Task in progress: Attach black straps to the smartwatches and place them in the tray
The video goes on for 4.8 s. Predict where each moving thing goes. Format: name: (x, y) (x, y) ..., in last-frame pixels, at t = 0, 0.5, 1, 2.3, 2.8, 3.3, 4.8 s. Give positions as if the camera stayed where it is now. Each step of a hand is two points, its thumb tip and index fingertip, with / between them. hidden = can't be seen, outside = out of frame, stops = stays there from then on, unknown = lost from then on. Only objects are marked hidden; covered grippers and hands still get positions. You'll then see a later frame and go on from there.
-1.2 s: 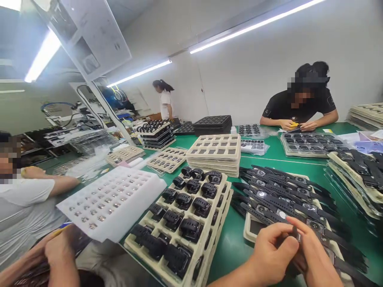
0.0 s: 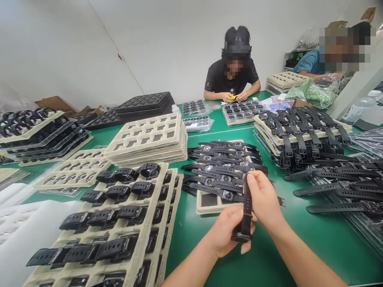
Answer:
black smartwatch with strap: (245, 223) (232, 197) (237, 195) (233, 197) (234, 184) (241, 204) (233, 205)
left hand: (245, 209)/(255, 223) (231, 202)/(234, 190) (230, 208)/(238, 200) (231, 196)/(226, 189) unknown
right hand: (246, 172)/(245, 180) (230, 193)/(228, 197) (237, 186)/(229, 192) (228, 193)/(225, 194) (232, 190)/(228, 189) (247, 185)/(234, 181) (241, 196)/(233, 199)

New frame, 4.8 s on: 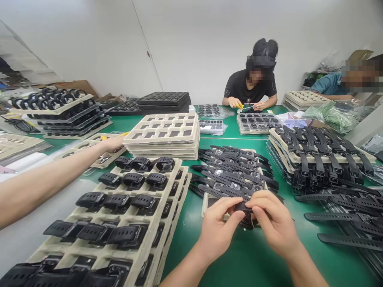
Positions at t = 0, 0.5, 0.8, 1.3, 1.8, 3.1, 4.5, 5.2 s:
black smartwatch with strap: (246, 214) (244, 213) (246, 209) (243, 211) (242, 209) (250, 214) (211, 205) (214, 202)
black smartwatch with strap: (230, 192) (230, 192) (230, 192) (230, 192) (230, 192) (230, 192) hidden (239, 194)
left hand: (242, 211)/(244, 202) (245, 211)/(242, 203) (241, 208)/(239, 198) (239, 208)/(240, 199) (240, 211)/(242, 200) (237, 209)/(247, 207) outside (260, 259)/(265, 269)
right hand: (255, 206)/(247, 208) (253, 205)/(244, 206) (254, 203)/(247, 194) (250, 203)/(244, 206) (250, 204)/(244, 202) (238, 203)/(238, 200) (206, 204)/(201, 205) (251, 204)/(247, 201)

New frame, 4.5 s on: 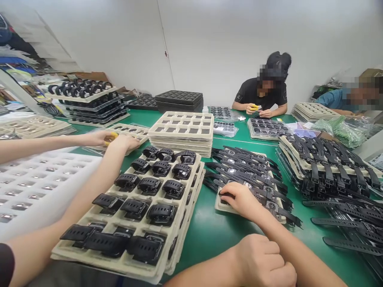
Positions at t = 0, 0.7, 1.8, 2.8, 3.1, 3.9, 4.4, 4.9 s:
black smartwatch with strap: hidden (252, 191) (263, 208) (272, 214) (262, 216) (260, 212) (262, 218) (264, 214)
left hand: outside/(281, 278) (275, 244)/(279, 252) (271, 190)/(266, 191) (269, 209)/(265, 216) (271, 220)/(270, 211) (261, 201)/(259, 201) (259, 203)/(263, 204) (268, 211)/(268, 205)
right hand: (221, 196)/(217, 197) (265, 200)/(261, 197) (261, 285)/outside (286, 198)/(284, 216) (272, 200)/(275, 220) (288, 200)/(263, 201) (272, 201)/(267, 215) (275, 199)/(266, 198)

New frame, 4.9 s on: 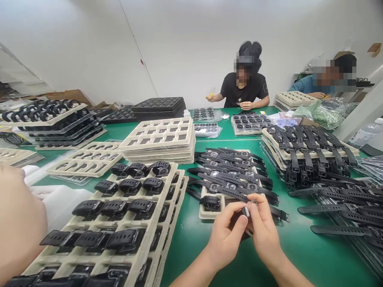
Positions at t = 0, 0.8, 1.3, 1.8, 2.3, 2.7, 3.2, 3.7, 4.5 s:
black smartwatch with strap: (244, 219) (245, 214) (242, 219) (247, 224) (247, 224) (247, 241) (254, 237) (256, 235) (257, 237)
left hand: (245, 217)/(248, 208) (246, 220)/(244, 201) (245, 222)/(245, 217) (250, 220)/(250, 211) (255, 223)/(254, 213) (250, 214)/(246, 230) (257, 221)/(262, 238) (260, 224)/(265, 243) (260, 232)/(264, 239)
right hand: (251, 202)/(246, 201) (252, 202)/(245, 199) (250, 203)/(241, 201) (255, 200)/(246, 199) (254, 200)/(243, 198) (252, 202)/(251, 211) (262, 189)/(259, 195) stops

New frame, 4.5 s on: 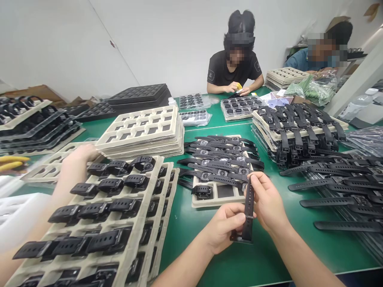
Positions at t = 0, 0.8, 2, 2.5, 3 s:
black smartwatch with strap: (246, 221) (245, 221) (235, 198) (240, 194) (222, 200)
left hand: (248, 217)/(254, 221) (246, 213)/(253, 222) (235, 205)/(237, 192) (233, 204)/(243, 198) (219, 190)/(217, 199)
right hand: (251, 174)/(248, 179) (251, 175)/(248, 179) (238, 185)/(234, 191) (240, 184)/(233, 188) (226, 206)/(218, 186)

